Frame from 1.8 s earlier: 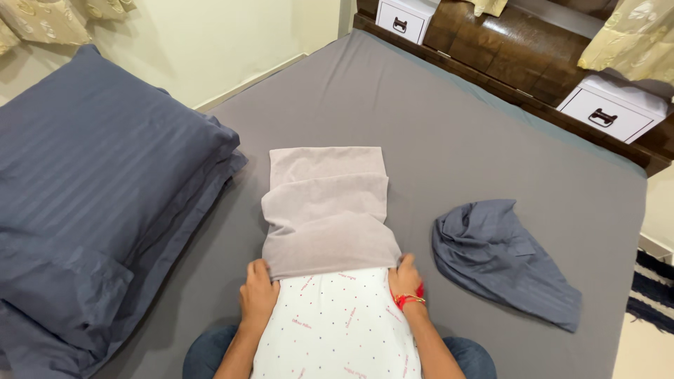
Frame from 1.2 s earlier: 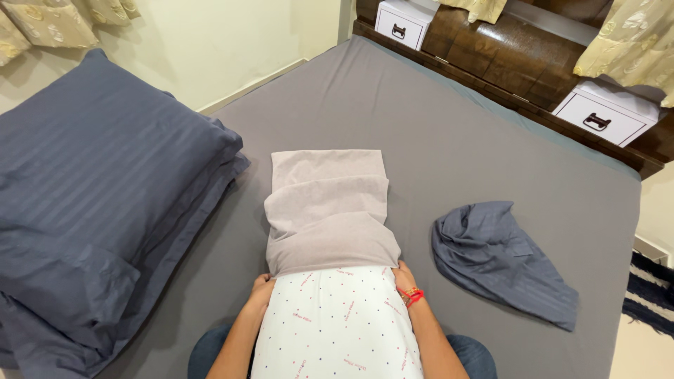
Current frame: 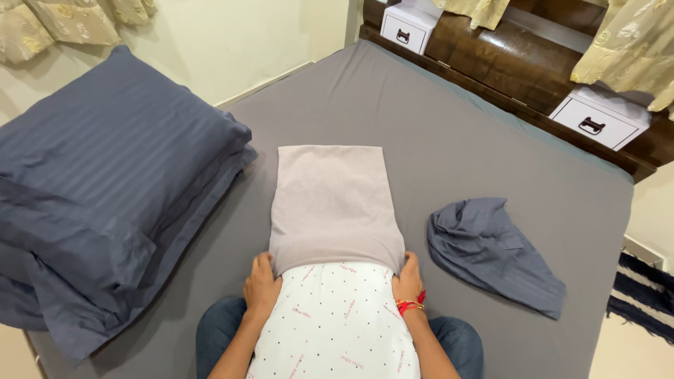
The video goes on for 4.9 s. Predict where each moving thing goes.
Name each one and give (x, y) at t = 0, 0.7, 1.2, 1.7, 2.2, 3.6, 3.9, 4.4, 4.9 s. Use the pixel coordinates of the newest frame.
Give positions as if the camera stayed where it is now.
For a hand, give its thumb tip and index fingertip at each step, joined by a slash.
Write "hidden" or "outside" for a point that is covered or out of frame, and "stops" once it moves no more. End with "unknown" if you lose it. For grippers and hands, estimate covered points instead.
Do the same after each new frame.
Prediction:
light beige pillowcase: (334, 208) (332, 217) (333, 224) (338, 223) (326, 229) (336, 219) stops
white dotted pillow: (334, 321) (333, 335) (334, 337) (337, 332) (327, 341) (332, 336) (327, 341) (334, 347) (330, 337)
left hand: (278, 275)/(271, 258) (280, 279)/(273, 270) (273, 297)/(267, 278) (291, 276)/(293, 270) (275, 285)/(261, 273) (275, 257)/(273, 244) (283, 268)/(284, 264) (285, 275)/(276, 270) (278, 269)/(273, 260)
right hand: (397, 270)/(408, 251) (390, 287)/(399, 276) (398, 299)/(412, 281) (396, 286)/(392, 277) (387, 296)/(392, 285) (392, 269)/(393, 246) (375, 272)/(368, 265) (389, 283)/(397, 274) (389, 282)/(398, 266)

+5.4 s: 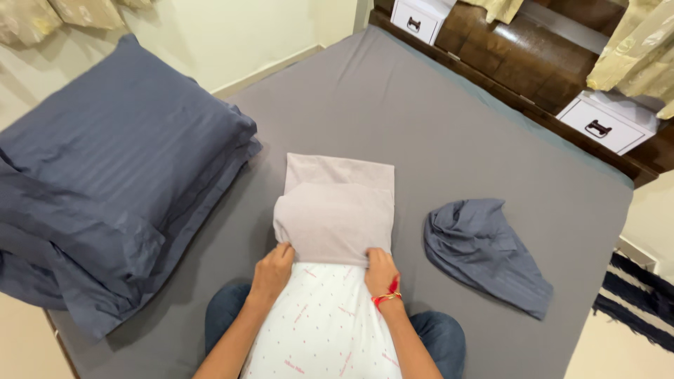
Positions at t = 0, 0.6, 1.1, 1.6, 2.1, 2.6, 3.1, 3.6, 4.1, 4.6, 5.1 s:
white dotted pillow: (326, 321) (327, 313) (323, 301) (324, 306) (327, 312) stops
left hand: (287, 254)/(289, 251) (279, 263)/(288, 247) (289, 239)/(287, 235) (278, 242)/(280, 232) (279, 250)/(279, 244) (279, 250)/(281, 246) (280, 248)/(280, 244) (292, 247)/(288, 244) (291, 246)/(290, 238) (284, 247)/(281, 246) (280, 248)/(279, 244)
right hand: (372, 266)/(367, 255) (372, 277)/(367, 263) (355, 249)/(355, 249) (366, 254)/(364, 245) (385, 260)/(388, 259) (377, 244)/(378, 242) (379, 245)/(380, 246) (366, 250)/(370, 241) (368, 253)/(370, 251) (367, 249)/(369, 244) (374, 245)/(375, 247)

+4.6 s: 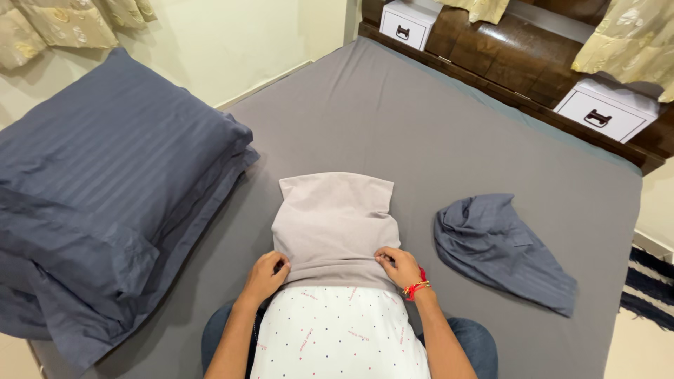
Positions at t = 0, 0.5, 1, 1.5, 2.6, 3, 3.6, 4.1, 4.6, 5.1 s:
light beige pillowcase: (336, 232) (335, 231) (334, 234) (339, 232) (339, 237) (340, 237) (340, 239) (339, 239) (334, 246) (339, 243)
left hand: (288, 265)/(285, 264) (284, 266)/(283, 262) (280, 266)/(281, 261) (283, 258)/(284, 252) (281, 262)/(276, 256) (294, 262)/(293, 256) (296, 263)/(295, 252) (294, 270)/(296, 249) (291, 275)/(292, 272) (284, 266)/(288, 263)
right hand: (375, 262)/(377, 256) (382, 257)/(383, 259) (370, 259)/(373, 254) (392, 256)/(393, 246) (405, 296)/(406, 301) (384, 266)/(385, 260) (375, 263)/(377, 255) (370, 259)/(372, 256) (367, 261)/(368, 256) (388, 266)/(388, 258)

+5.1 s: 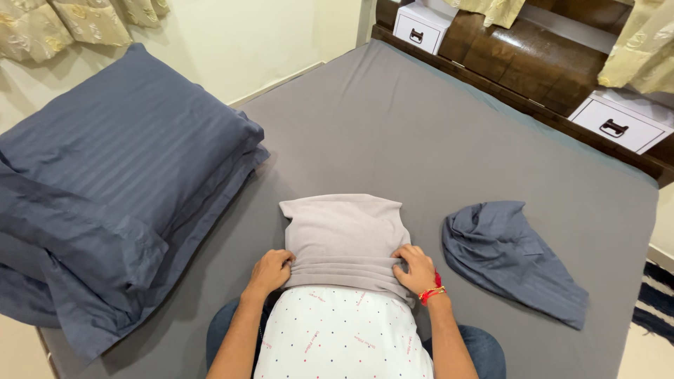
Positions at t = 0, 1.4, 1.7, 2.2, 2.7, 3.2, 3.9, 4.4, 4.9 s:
left hand: (289, 263)/(293, 260) (305, 268)/(306, 265) (310, 266)/(307, 259) (302, 257)/(300, 244) (293, 253)/(291, 251) (285, 256)/(283, 257) (304, 253)/(300, 246) (308, 256)/(303, 260) (304, 252)/(302, 247)
right hand: (394, 266)/(394, 258) (379, 258)/(380, 257) (373, 261)/(376, 248) (391, 261)/(391, 260) (407, 268)/(402, 261) (410, 264)/(407, 264) (390, 262)/(392, 250) (381, 257)/(382, 246) (402, 272)/(401, 262)

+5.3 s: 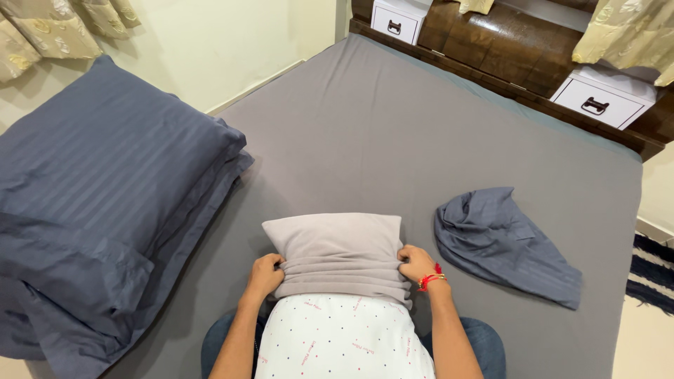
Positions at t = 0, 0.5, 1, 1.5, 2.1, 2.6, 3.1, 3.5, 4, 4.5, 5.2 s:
light beige pillowcase: (340, 255) (341, 258) (338, 256) (335, 255) (338, 255) (337, 253) (322, 239) (323, 208) (315, 171) (325, 209) (320, 216)
white dotted pillow: (340, 338) (342, 338) (341, 335) (338, 332) (340, 333) (345, 331) (333, 327) (332, 302) (327, 282) (334, 298) (332, 294)
left hand: (278, 269)/(282, 260) (285, 258)/(280, 261) (284, 268)/(284, 264) (292, 260)/(293, 253) (294, 260)/(287, 264) (335, 247)/(333, 232) (376, 256)/(358, 214) (328, 210)/(320, 196) (264, 218)/(257, 211) (296, 238)/(297, 230) (317, 255)/(310, 232)
right hand: (404, 265)/(402, 260) (407, 267)/(405, 266) (382, 258)/(387, 255) (369, 256)/(369, 250) (382, 256)/(397, 257) (389, 253)/(405, 247) (401, 233)/(381, 233) (373, 247)/(368, 229) (395, 224)/(390, 219) (363, 238)/(365, 229) (343, 253)/(351, 249)

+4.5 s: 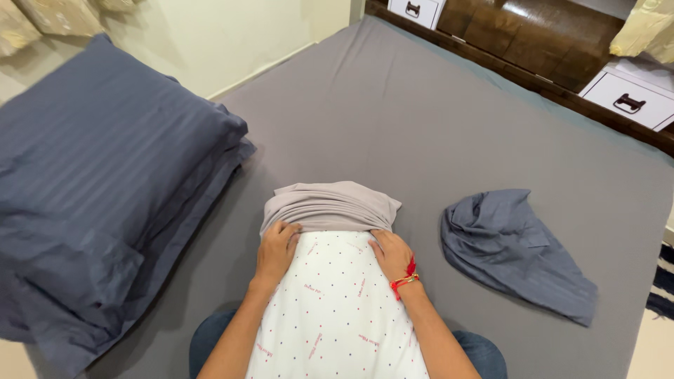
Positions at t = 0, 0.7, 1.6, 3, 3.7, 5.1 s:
light beige pillowcase: (331, 208) (325, 216) (331, 226) (326, 243) (332, 253) (333, 261)
white dotted pillow: (336, 303) (333, 301) (337, 330) (330, 346) (340, 356) (340, 356)
left hand: (298, 238)/(300, 230) (319, 258)/(313, 233) (281, 274)/(274, 262) (257, 291)/(257, 264) (296, 267)/(291, 262) (287, 273)/(284, 268)
right hand: (369, 241)/(372, 232) (347, 257)/(356, 253) (394, 273)/(401, 256) (399, 285)/(386, 252) (375, 266)/(380, 247) (378, 261)/(381, 262)

